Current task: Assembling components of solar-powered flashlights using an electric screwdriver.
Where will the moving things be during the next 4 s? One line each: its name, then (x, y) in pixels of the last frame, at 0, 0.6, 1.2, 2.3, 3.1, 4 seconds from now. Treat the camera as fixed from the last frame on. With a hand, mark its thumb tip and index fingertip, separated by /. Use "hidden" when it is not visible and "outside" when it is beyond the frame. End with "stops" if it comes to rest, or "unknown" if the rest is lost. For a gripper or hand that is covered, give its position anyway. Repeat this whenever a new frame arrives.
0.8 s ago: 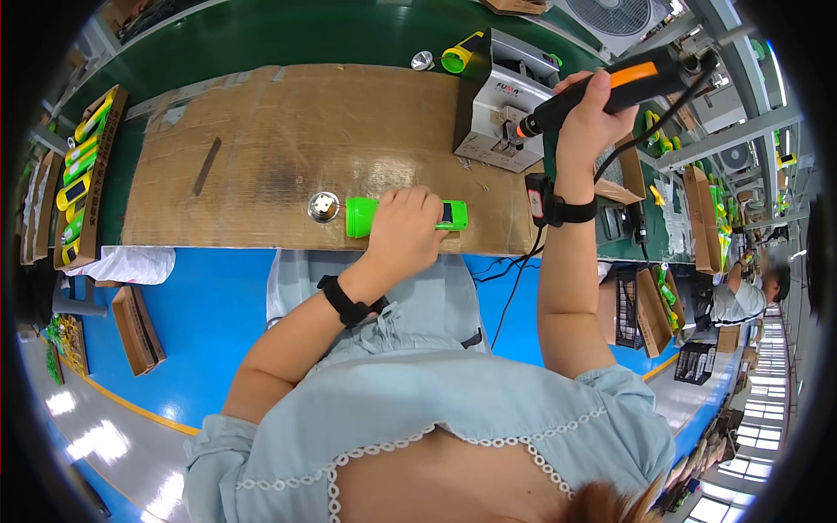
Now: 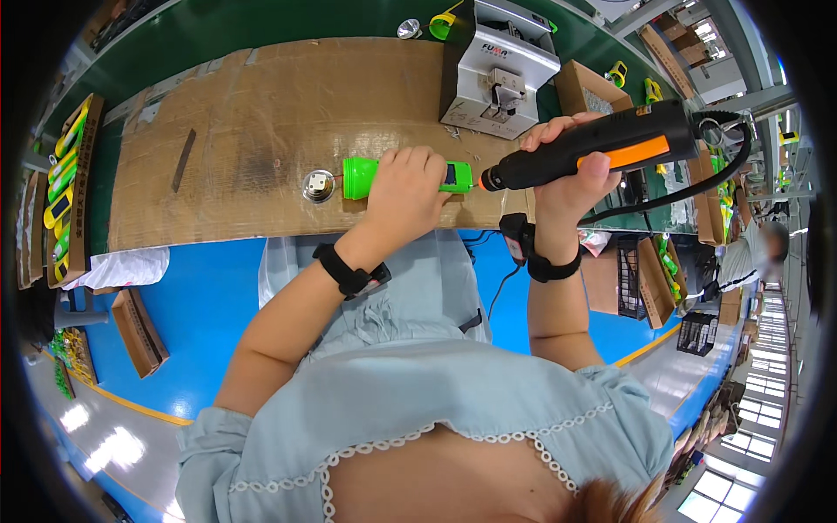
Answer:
black and orange electric screwdriver: (595, 146) (568, 140) (613, 48) (577, 89) (537, 83) (586, 34)
green solar flashlight: (407, 178) (405, 175) (408, 177) (461, 185) stops
right hand: (599, 160)/(576, 115) (554, 151)/(536, 116) (604, 28)/(595, 27) (568, 91)/(540, 67) (509, 89)/(493, 78) (573, 10)/(565, 17)

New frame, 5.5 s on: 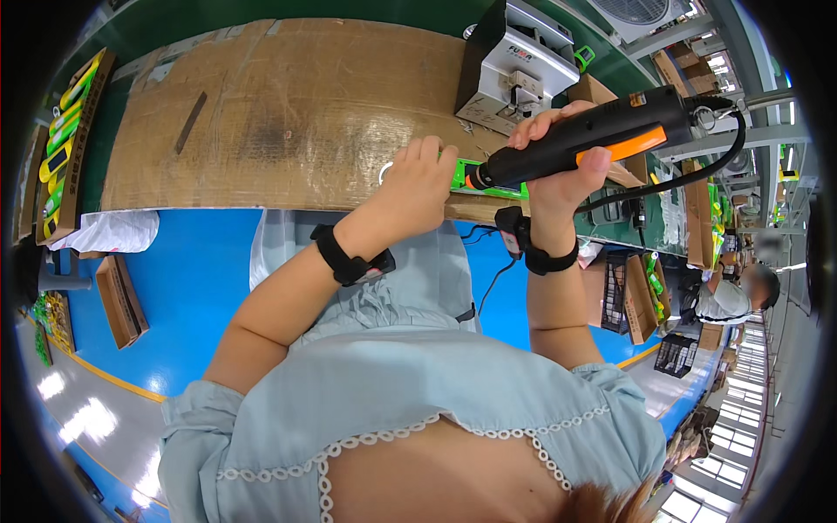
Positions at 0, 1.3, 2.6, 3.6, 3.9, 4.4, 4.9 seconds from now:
black and orange electric screwdriver: (586, 139) (652, 146) (605, 148) (578, 141) (572, 133) (593, 152) (479, 158)
green solar flashlight: (467, 178) (477, 178) (470, 176) (461, 179) (456, 171) (421, 199) (371, 39)
left hand: (441, 192)/(452, 152) (483, 150)/(481, 144) (455, 191)/(454, 155) (451, 193)/(453, 158) (443, 183)/(450, 154) (400, 210)/(410, 176) (353, 68)/(340, 36)
right hand: (607, 158)/(560, 110) (680, 172)/(638, 110) (619, 166)/(580, 106) (565, 159)/(547, 118) (549, 143)/(542, 108) (562, 189)/(547, 112) (469, 215)/(493, 173)

